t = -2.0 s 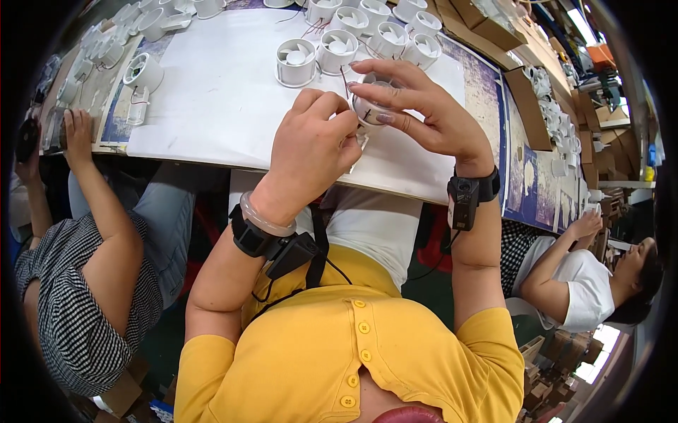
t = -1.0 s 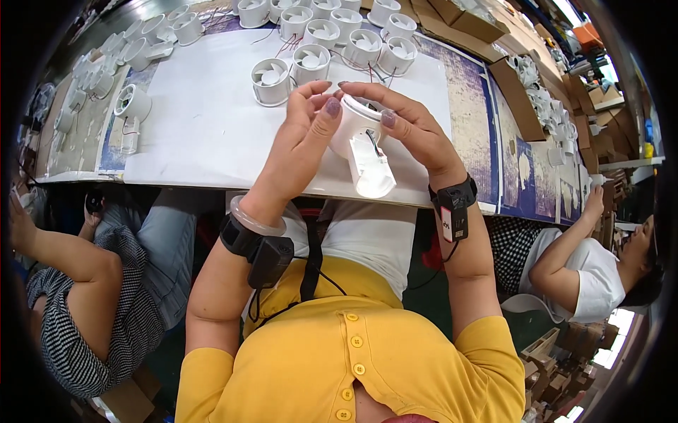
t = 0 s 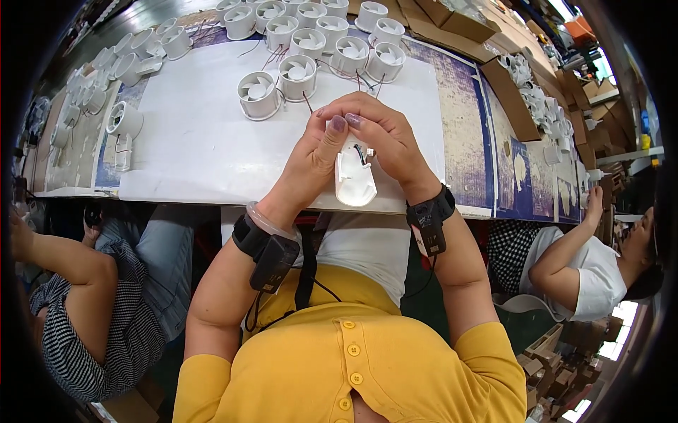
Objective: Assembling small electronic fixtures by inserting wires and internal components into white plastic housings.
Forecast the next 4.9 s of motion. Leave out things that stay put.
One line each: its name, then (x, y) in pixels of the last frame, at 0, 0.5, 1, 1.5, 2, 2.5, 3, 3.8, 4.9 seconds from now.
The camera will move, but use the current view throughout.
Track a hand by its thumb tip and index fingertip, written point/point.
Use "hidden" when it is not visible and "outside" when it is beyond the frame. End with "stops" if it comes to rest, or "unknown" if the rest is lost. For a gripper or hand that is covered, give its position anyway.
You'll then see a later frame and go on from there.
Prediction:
white handheld fan assembly with wires: (352, 146) (334, 131) (334, 131) (328, 130) (334, 132) (329, 140) (331, 149) (328, 150) (343, 151)
left hand: (330, 111)/(351, 105) (310, 101)/(336, 92) (309, 101)/(332, 96) (300, 97)/(325, 93) (306, 97)/(330, 95) (362, 165)/(328, 109) (347, 165)/(332, 116) (345, 168)/(321, 115) (362, 172)/(316, 93)
right hand: (351, 123)/(327, 116) (352, 147)/(341, 132) (367, 103)/(352, 108) (360, 131)/(341, 119) (343, 107)/(335, 104) (349, 101)/(340, 101) (345, 103)/(337, 100) (357, 95)/(345, 92) (335, 114)/(316, 114)

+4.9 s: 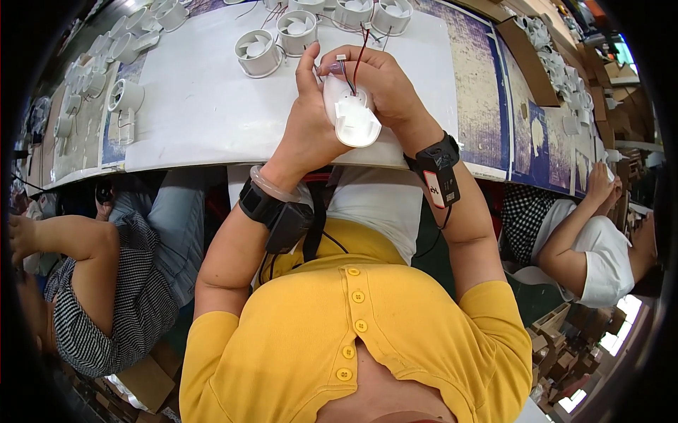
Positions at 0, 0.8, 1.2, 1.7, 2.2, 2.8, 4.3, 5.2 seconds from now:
white handheld fan assembly with wires: (347, 104) (346, 96) (341, 97) (339, 101) (333, 97) (341, 101) (341, 97) (366, 79)
left hand: (368, 125)/(317, 46) (371, 121)/(325, 54) (364, 116)/(329, 63) (362, 118)/(331, 68) (352, 113)/(324, 67) (361, 119)/(339, 69) (358, 107)/(321, 41) (374, 99)/(356, 47)
right hand: (337, 66)/(317, 67) (361, 59)/(334, 55) (341, 73)/(326, 71) (345, 58)/(326, 61) (341, 58)/(316, 52) (339, 57)/(325, 50) (337, 58)/(323, 66) (400, 41)/(374, 39)

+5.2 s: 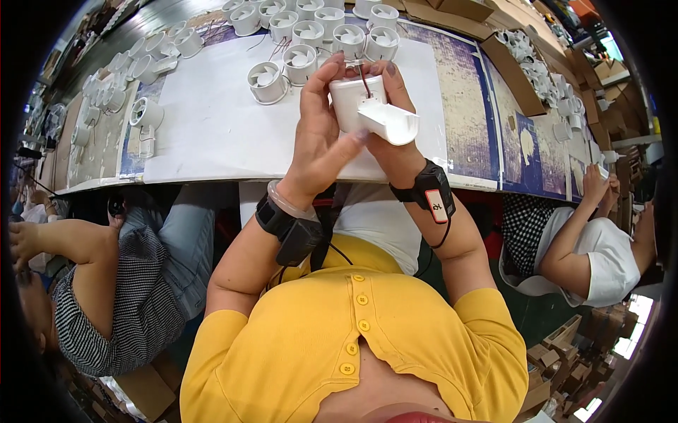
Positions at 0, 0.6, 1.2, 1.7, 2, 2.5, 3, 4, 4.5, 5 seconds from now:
white handheld fan assembly with wires: (358, 104) (357, 93) (340, 100) (343, 96) (347, 140) (390, 217) (193, 113) (192, 99) stops
left hand: (365, 120)/(348, 76) (363, 116)/(333, 69) (356, 111)/(312, 61) (351, 120)/(330, 81) (355, 161)/(354, 117) (382, 221)/(414, 217) (224, 128)/(175, 112) (354, 104)/(353, 92) (365, 98)/(365, 89) (274, 113)/(272, 101)
right hand: (385, 68)/(364, 68) (381, 60)/(352, 58) (364, 64)/(343, 74) (372, 59)/(349, 63) (429, 71)/(411, 72) (427, 88)/(412, 94) (423, 95)/(405, 100) (410, 58)/(391, 67) (418, 41)/(404, 37) (416, 54)/(400, 50)

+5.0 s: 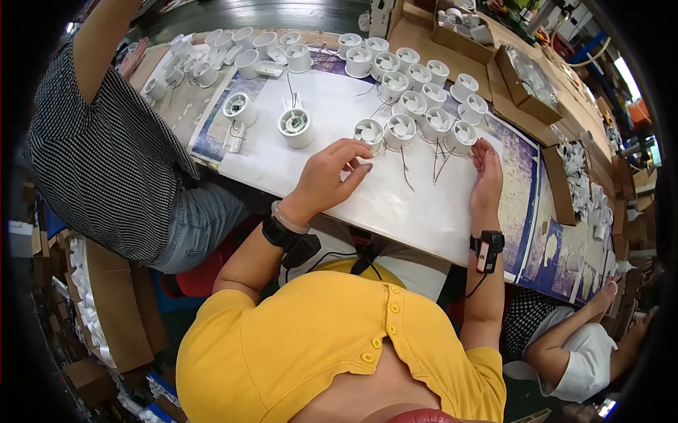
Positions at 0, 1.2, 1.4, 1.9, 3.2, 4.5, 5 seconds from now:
white handheld fan assembly with wires: (296, 126) (277, 119) (271, 123) (273, 110) (235, 104) hidden hidden
white fan housing with grille and handle: (249, 63) (249, 63) (249, 63) (249, 63) (249, 63) (313, 126) (374, 147)
left hand: (365, 168)/(367, 157) (280, 129)/(279, 105) (278, 141)/(282, 113) (280, 118)/(278, 100) (291, 84)/(285, 75) (316, 147)/(290, 115) (367, 167)/(345, 122)

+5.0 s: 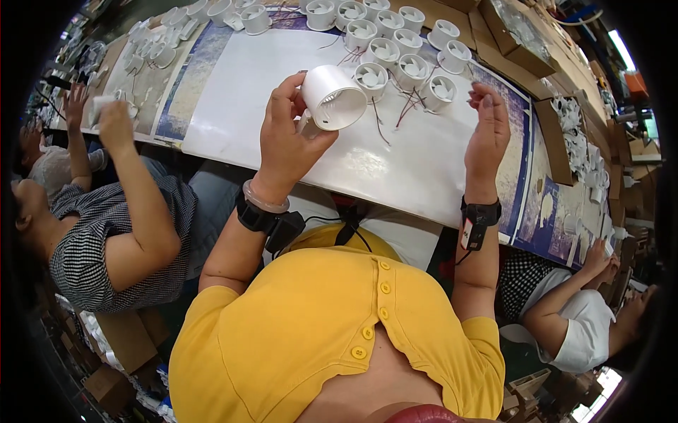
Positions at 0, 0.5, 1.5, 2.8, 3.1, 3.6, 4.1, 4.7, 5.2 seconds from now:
white fan housing with grille and handle: (333, 97) (378, 100) (397, 112) (377, 101) (362, 90) (392, 92) (395, 92) (399, 95) (402, 90)
white fan motor insert with wires: (439, 92) (439, 92) (439, 92) (473, 93) (480, 95) (491, 111) (468, 114) (456, 113) (427, 120)
left hand: (335, 124)/(304, 77) (363, 127)/(333, 76) (373, 132)/(360, 74) (344, 123)/(356, 92) (336, 112)/(344, 85) (358, 119)/(366, 86) (354, 116)/(370, 85) (356, 116)/(373, 89) (370, 109)/(374, 90)
right hand: (487, 100)/(474, 83) (394, 123)/(383, 108) (457, 96)/(433, 97) (452, 90)/(470, 78) (455, 92)/(477, 78) (446, 113)/(498, 90) (419, 123)/(475, 92) (408, 129)/(458, 91) (388, 133)/(425, 92)

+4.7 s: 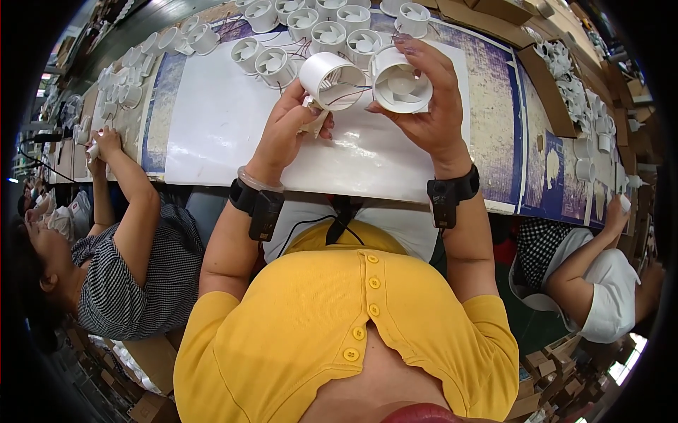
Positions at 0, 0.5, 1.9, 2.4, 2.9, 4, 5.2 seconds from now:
white fan housing with grille and handle: (332, 80) (334, 74) (337, 78) (338, 88) (335, 94) (354, 91) (343, 93)
white fan motor insert with wires: (402, 82) (374, 99) (353, 147) stops
left hand: (313, 111)/(327, 77) (326, 99)/(329, 77) (327, 105)/(325, 81) (325, 115)/(325, 93) (322, 118)/(319, 96) (341, 115)/(335, 100) (326, 113)/(327, 101)
right hand: (366, 111)/(403, 55) (347, 120)/(369, 67) (353, 105)/(350, 93) (348, 112)/(342, 103) (340, 114)/(336, 105) (353, 118)/(352, 109) (346, 130)/(339, 121)

